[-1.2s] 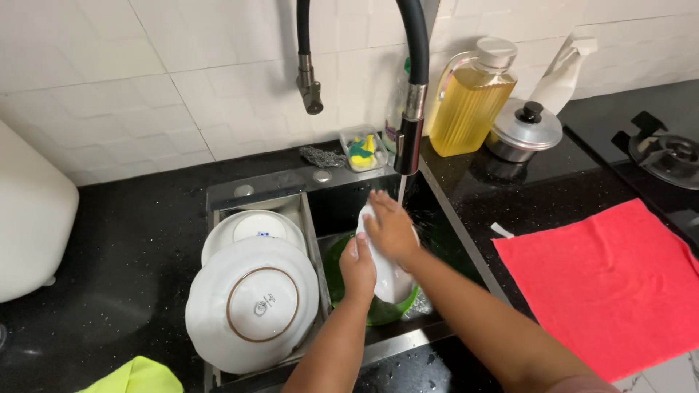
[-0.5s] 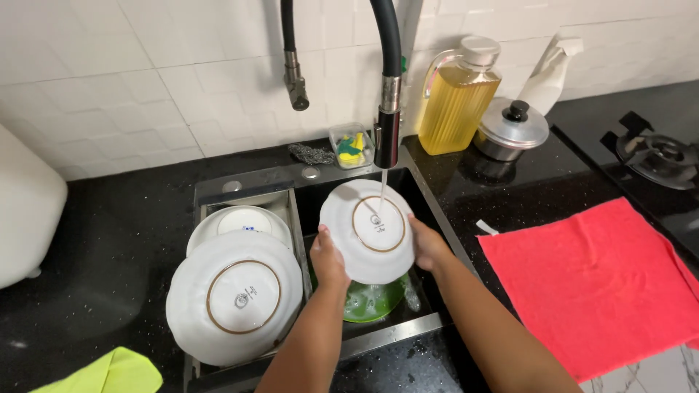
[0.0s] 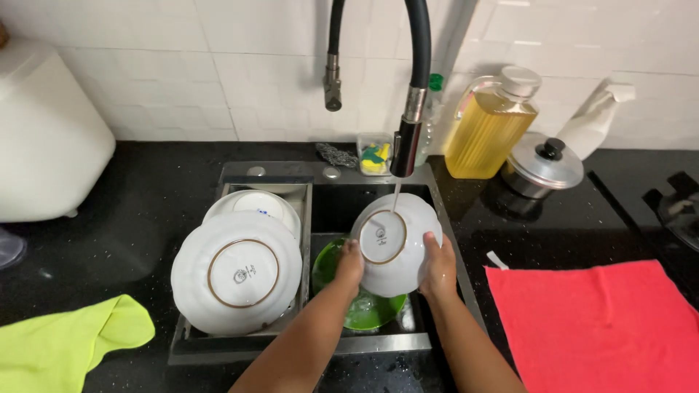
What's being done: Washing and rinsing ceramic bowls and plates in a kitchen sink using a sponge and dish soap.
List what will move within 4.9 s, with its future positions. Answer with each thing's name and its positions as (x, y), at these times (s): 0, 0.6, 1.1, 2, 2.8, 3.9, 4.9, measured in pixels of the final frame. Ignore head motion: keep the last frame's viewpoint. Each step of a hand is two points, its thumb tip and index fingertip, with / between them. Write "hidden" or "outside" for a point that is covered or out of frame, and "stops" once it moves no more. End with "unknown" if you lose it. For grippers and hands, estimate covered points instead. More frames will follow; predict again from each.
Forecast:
white plate with black floral pattern: (395, 245) (381, 251) (386, 252) (347, 239) (345, 237) (361, 256) (392, 232)
left hand: (354, 242)/(354, 241) (378, 201)/(368, 197) (363, 228)/(360, 222) (318, 242)/(320, 235) (309, 233)/(318, 232) (323, 240)/(332, 239) (333, 238)/(342, 240)
right hand: (429, 232)/(422, 224) (392, 248)/(389, 243) (406, 247)/(405, 241) (348, 270)/(361, 242) (349, 258)/(358, 227) (347, 206)/(362, 210) (402, 262)/(411, 247)

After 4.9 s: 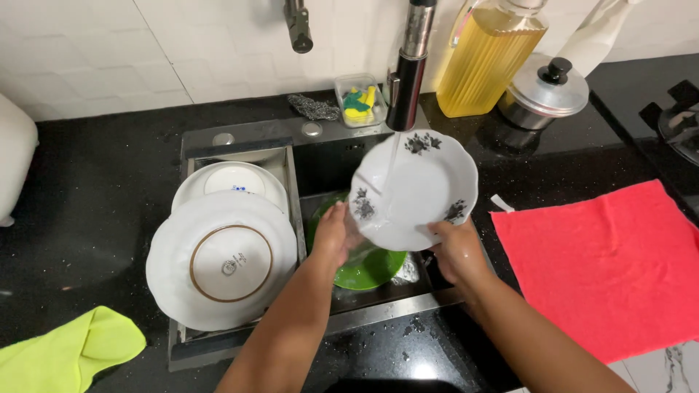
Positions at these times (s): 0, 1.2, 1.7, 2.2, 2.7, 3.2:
white plate with black floral pattern: (414, 190) (408, 171) (372, 194) (368, 198) (369, 200) (380, 201)
left hand: (345, 204)/(353, 204) (365, 220)/(368, 221) (320, 196)/(333, 197) (314, 199)/(321, 197) (319, 196)/(329, 192) (321, 196)/(337, 198)
right hand: (431, 223)/(435, 203) (418, 213)/(436, 189) (413, 188)/(415, 176) (325, 211)/(319, 174) (364, 204)/(365, 166) (415, 240)/(383, 226)

